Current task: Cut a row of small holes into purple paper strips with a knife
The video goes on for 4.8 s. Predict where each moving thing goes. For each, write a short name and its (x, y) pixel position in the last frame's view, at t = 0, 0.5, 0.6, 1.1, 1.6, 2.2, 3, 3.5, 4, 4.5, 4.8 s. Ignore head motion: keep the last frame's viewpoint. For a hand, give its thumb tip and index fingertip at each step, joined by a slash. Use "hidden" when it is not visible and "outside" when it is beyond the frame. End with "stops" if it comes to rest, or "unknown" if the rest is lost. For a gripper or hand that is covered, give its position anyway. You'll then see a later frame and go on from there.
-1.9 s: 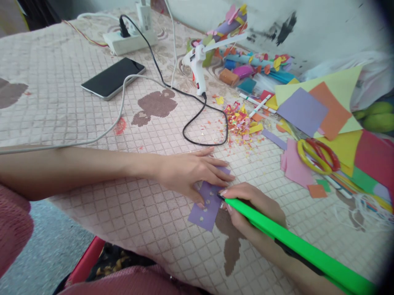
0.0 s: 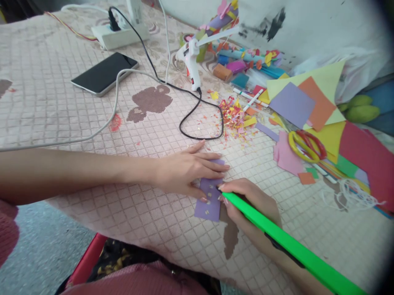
green utility knife: (280, 238) (281, 240) (282, 240) (283, 238) (285, 236) (284, 237) (284, 237) (285, 237) (290, 236) (286, 236) (289, 233)
left hand: (207, 201)/(226, 183) (208, 203)/(227, 184) (208, 203)/(227, 183) (210, 195)/(228, 184) (208, 197)/(224, 183) (208, 198)/(227, 186) (210, 195)/(225, 186) (210, 195)/(221, 185) (212, 201)/(218, 184) (210, 192)/(219, 184) (210, 192)/(217, 184)

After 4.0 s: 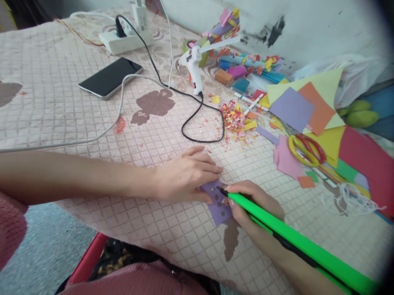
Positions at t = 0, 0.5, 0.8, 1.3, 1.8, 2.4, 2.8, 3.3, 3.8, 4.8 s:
green utility knife: (289, 238) (285, 238) (288, 235) (286, 236) (294, 228) (295, 229) (298, 232) (301, 223) (300, 215) (291, 210)
purple paper strip with holes: (216, 197) (214, 197) (215, 197) (215, 197) (216, 197) (217, 194) (217, 191) (217, 193) (216, 187) (212, 192)
left hand: (213, 203)/(218, 186) (211, 194)/(220, 186) (211, 194)/(218, 186) (211, 194)/(218, 184) (212, 195)/(222, 185) (211, 192)/(228, 178) (210, 185)/(222, 167) (212, 184)/(225, 173) (206, 251)/(215, 248) (211, 206)/(230, 177)
right hand: (232, 197)/(228, 194) (230, 199)/(224, 195) (231, 198)/(226, 194) (229, 198)/(224, 194) (235, 193)/(232, 190) (233, 194)/(229, 191) (241, 192)/(237, 187) (242, 193)/(239, 188) (241, 189)/(238, 186) (230, 188)/(227, 188)

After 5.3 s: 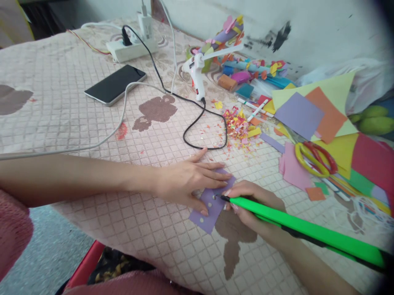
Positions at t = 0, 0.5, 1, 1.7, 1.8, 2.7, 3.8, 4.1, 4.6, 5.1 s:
green utility knife: (297, 226) (295, 228) (295, 226) (291, 236) (296, 233) (291, 245) (292, 247) (298, 235) (293, 245) (301, 236)

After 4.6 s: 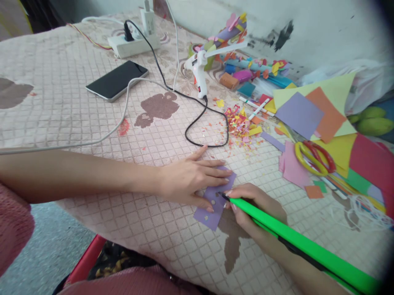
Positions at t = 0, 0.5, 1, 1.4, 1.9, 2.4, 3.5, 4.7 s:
green utility knife: (293, 239) (300, 231) (295, 239) (299, 234) (297, 236) (305, 222) (305, 244) (316, 231)
purple paper strip with holes: (214, 200) (215, 200) (215, 200) (215, 199) (214, 199) (215, 199) (221, 199) (223, 199)
right hand: (234, 201)/(229, 200) (237, 197)/(234, 197) (234, 201)/(230, 198) (238, 198)/(234, 197) (233, 199)/(230, 198) (241, 194)/(239, 193) (242, 202)/(238, 200) (249, 197)/(248, 194)

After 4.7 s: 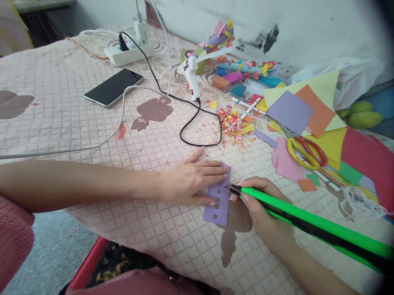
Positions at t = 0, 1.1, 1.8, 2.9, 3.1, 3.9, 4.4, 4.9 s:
green utility knife: (303, 219) (306, 198) (305, 190) (316, 197) (318, 202) (332, 222) (333, 215) (332, 212)
purple paper strip with holes: (218, 196) (218, 196) (218, 197) (215, 201) (216, 205) (217, 204) (222, 193) (223, 193)
left hand: (215, 206)/(229, 180) (214, 177)/(228, 169) (209, 194)/(235, 179) (206, 200)/(233, 177) (210, 201)/(233, 179) (211, 208)/(226, 185) (207, 197)/(219, 176) (206, 195)/(216, 178)
right hand: (242, 192)/(241, 189) (251, 177)/(252, 173) (260, 174)/(261, 170) (260, 178)/(262, 173) (262, 178)/(265, 174) (259, 192)/(259, 187) (262, 188)/(262, 183) (265, 185)/(266, 179)

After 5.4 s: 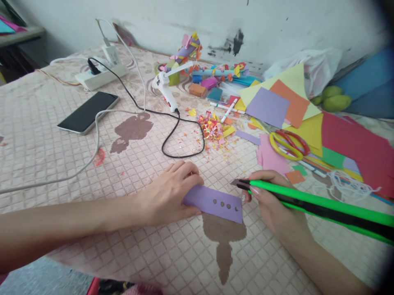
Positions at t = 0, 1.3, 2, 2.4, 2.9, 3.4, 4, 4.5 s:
green utility knife: (311, 206) (313, 202) (310, 199) (288, 228) (282, 224) (281, 225) (285, 220) (288, 219)
purple paper strip with holes: (213, 202) (210, 189) (216, 194) (217, 192) (216, 192) (217, 193) (215, 197) (215, 198)
left hand: (196, 207)/(203, 189) (190, 201)/(200, 192) (213, 227)/(207, 207) (204, 224)/(207, 224) (203, 223)/(208, 227) (202, 223)/(208, 231) (207, 208)/(222, 188) (209, 210)/(229, 183)
right hand: (250, 186)/(250, 180) (252, 182)/(251, 177) (246, 180)/(244, 175) (232, 199)/(225, 197) (230, 200)/(225, 197) stops

